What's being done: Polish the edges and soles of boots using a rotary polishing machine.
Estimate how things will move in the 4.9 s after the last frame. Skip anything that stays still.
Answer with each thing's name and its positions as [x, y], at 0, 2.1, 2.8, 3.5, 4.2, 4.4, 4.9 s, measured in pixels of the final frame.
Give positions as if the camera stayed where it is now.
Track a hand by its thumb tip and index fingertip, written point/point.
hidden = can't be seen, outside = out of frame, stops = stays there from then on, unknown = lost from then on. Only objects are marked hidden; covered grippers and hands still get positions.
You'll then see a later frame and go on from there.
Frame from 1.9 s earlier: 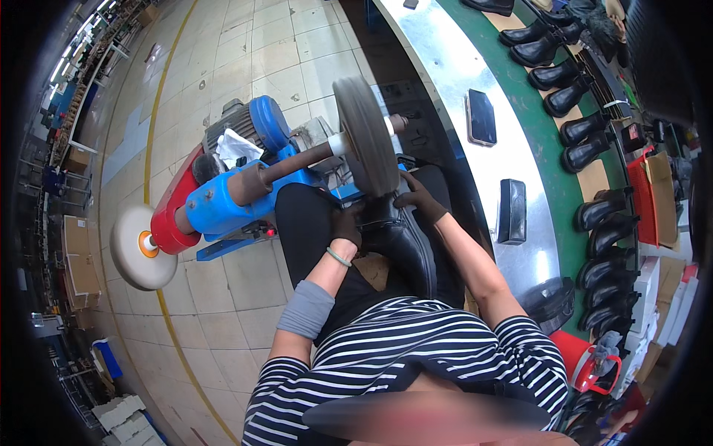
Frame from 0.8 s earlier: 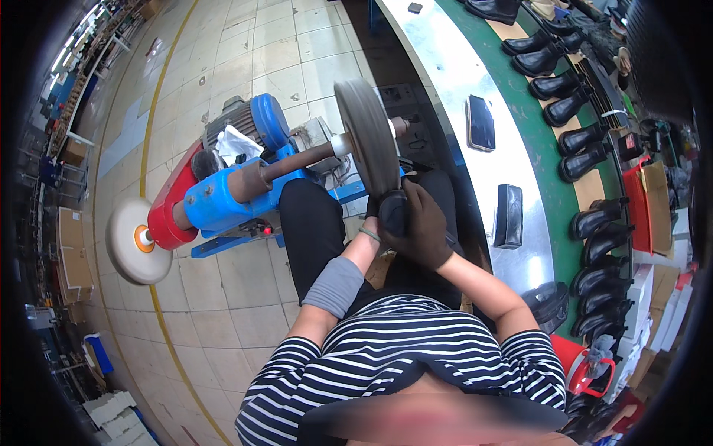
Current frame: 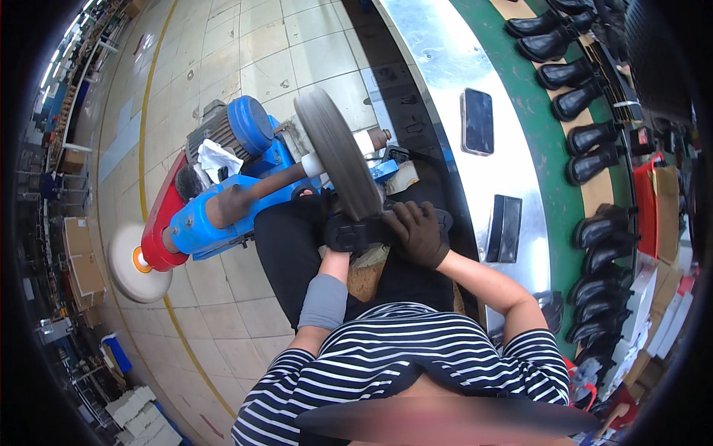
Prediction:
black leather ankle boot: [377, 230] [607, 208] stops
black polishing wax bar: [504, 229] [504, 229] [526, 206] [378, 218] [375, 221] [376, 218] [367, 210]
left hand: [322, 196]/[343, 183] [373, 223]/[386, 221] [384, 224]/[388, 226] [402, 247]/[409, 228] [394, 235]/[393, 219] [392, 233]/[390, 217] [365, 214]/[369, 201]
right hand: [395, 236]/[387, 213] [524, 200]/[553, 184] [516, 206]/[544, 194] [377, 233]/[403, 203] [360, 237]/[384, 210] [360, 236]/[385, 207] [352, 232]/[371, 197]

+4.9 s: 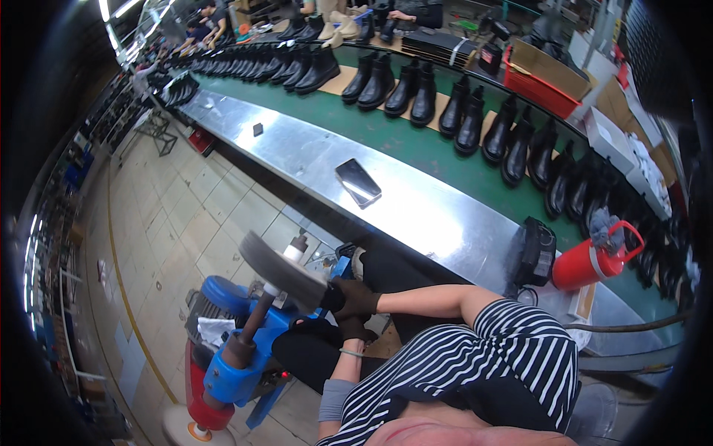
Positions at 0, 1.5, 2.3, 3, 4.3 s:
black polishing wax bar: [332, 298] [428, 207] stops
black leather ankle boot: [470, 123] [473, 122] [353, 309] [353, 307] [352, 284]
left hand: [341, 304]/[338, 295] [358, 297]/[356, 293] [332, 292]/[336, 281] [325, 297]/[337, 285] [302, 295]/[314, 279]
right hand: [331, 318]/[326, 287] [474, 141]/[478, 137] [332, 265]/[327, 269] [333, 245]/[315, 262] [367, 291]/[360, 288]

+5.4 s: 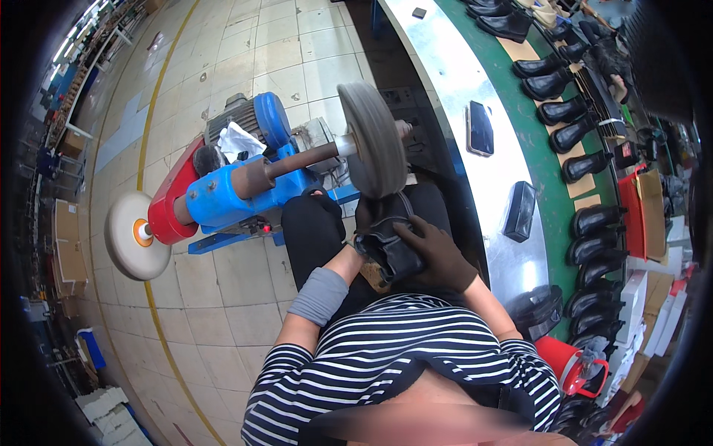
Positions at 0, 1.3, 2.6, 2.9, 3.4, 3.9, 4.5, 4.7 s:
black leather ankle boot: [389, 237] [371, 220] [395, 229] [411, 226] [401, 207] [415, 209] [399, 203] [392, 204]
left hand: [368, 190]/[387, 187] [352, 205]/[366, 203] [384, 212]/[393, 212] [401, 209]/[412, 209] [391, 188]/[403, 180] [375, 184]/[391, 178] [357, 182]/[371, 173] [350, 180]/[368, 173]
right hand: [408, 274]/[399, 225] [408, 171]/[388, 185] [423, 158]/[398, 164] [439, 188]/[432, 175] [390, 214]/[408, 174] [428, 228]/[437, 198] [413, 212]/[418, 185] [407, 213]/[412, 185]

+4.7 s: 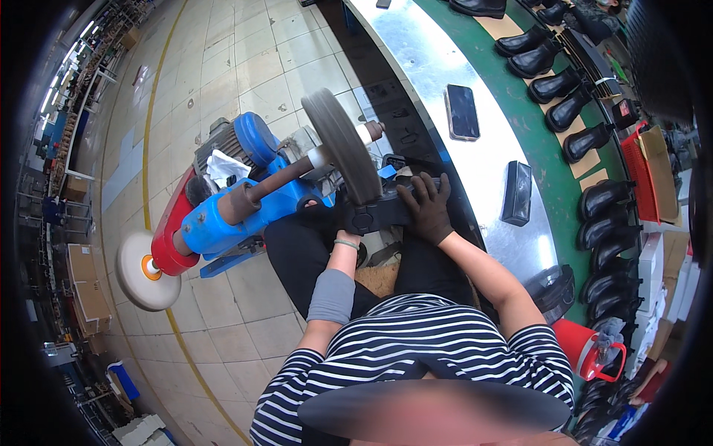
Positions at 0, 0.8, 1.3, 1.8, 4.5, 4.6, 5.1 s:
black leather ankle boot: [385, 209] [378, 211] [402, 215] [404, 227] [600, 188] stops
black leather ankle boot: [586, 143] [586, 143] [586, 143] [586, 143] [373, 230] [376, 229] [392, 230]
left hand: [342, 189]/[359, 179] [330, 193]/[353, 182] [343, 198]/[365, 191] [332, 217]/[357, 198] [327, 202]/[338, 195] [337, 205]/[349, 197] [355, 203]/[369, 196]
right hand: [401, 217]/[401, 188] [402, 215]/[403, 183] [420, 215]/[434, 183] [411, 222]/[429, 187] [400, 153]/[372, 159] [398, 154]/[373, 161] [405, 156]/[376, 163]

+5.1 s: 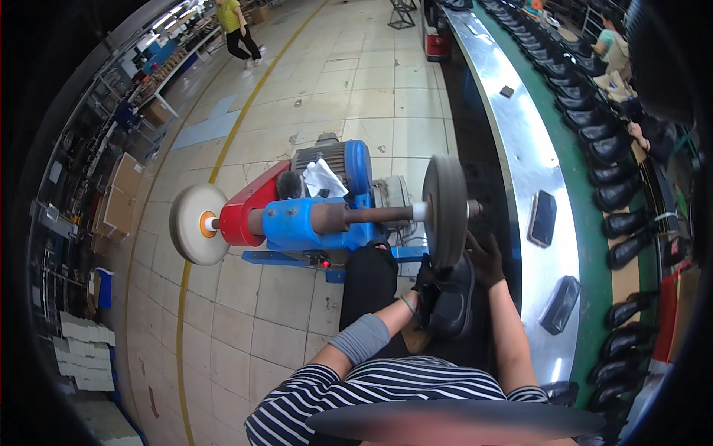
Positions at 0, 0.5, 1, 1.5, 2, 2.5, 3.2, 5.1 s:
black leather ankle boot: [449, 295] [451, 295] [469, 290] [450, 295] [451, 301] [466, 288] [422, 284] [450, 289]
left hand: [431, 258]/[446, 257] [432, 248]/[447, 255] [460, 255]/[448, 243] [430, 254]/[433, 244] [444, 259]/[458, 264] [432, 233]/[451, 232] [407, 240]/[422, 240] [442, 267]/[460, 275]
right hand: [492, 236]/[466, 232] [481, 229]/[459, 229] [493, 248]/[486, 232] [462, 228]/[455, 217] [452, 330]/[470, 284] [473, 289]/[459, 282] [442, 319]/[441, 271] [477, 259]/[463, 259]

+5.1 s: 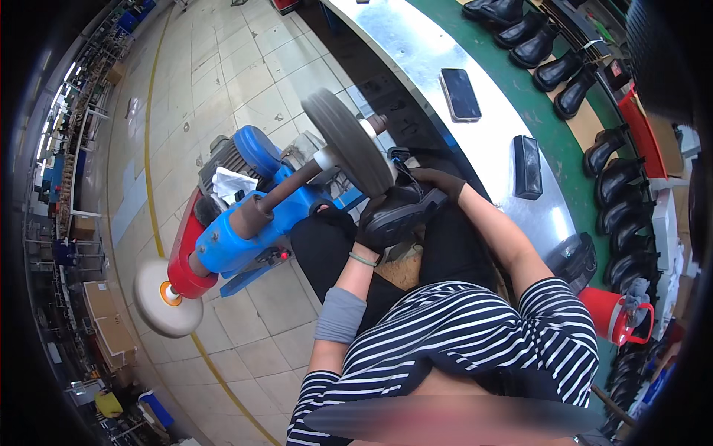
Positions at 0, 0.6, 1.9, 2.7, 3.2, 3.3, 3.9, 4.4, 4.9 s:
black leather ankle boot: [401, 214] [391, 222] [396, 223] [406, 220] [406, 222] [411, 226] [401, 203] [416, 211] [379, 207]
left hand: [378, 200]/[399, 198] [377, 203]/[392, 198] [368, 211]/[374, 203] [386, 204]/[391, 197] [378, 209]/[386, 204] [379, 210]/[388, 205] [389, 182]/[402, 173] [394, 192]/[402, 181] [356, 192]/[356, 178]
right hand: [408, 173]/[395, 179] [403, 176]/[393, 180] [398, 145]/[377, 163] [417, 176]/[406, 164] [399, 181]/[398, 163] [404, 180]/[407, 162] [391, 216]/[393, 172] [436, 235]/[440, 205] [405, 218]/[396, 190]

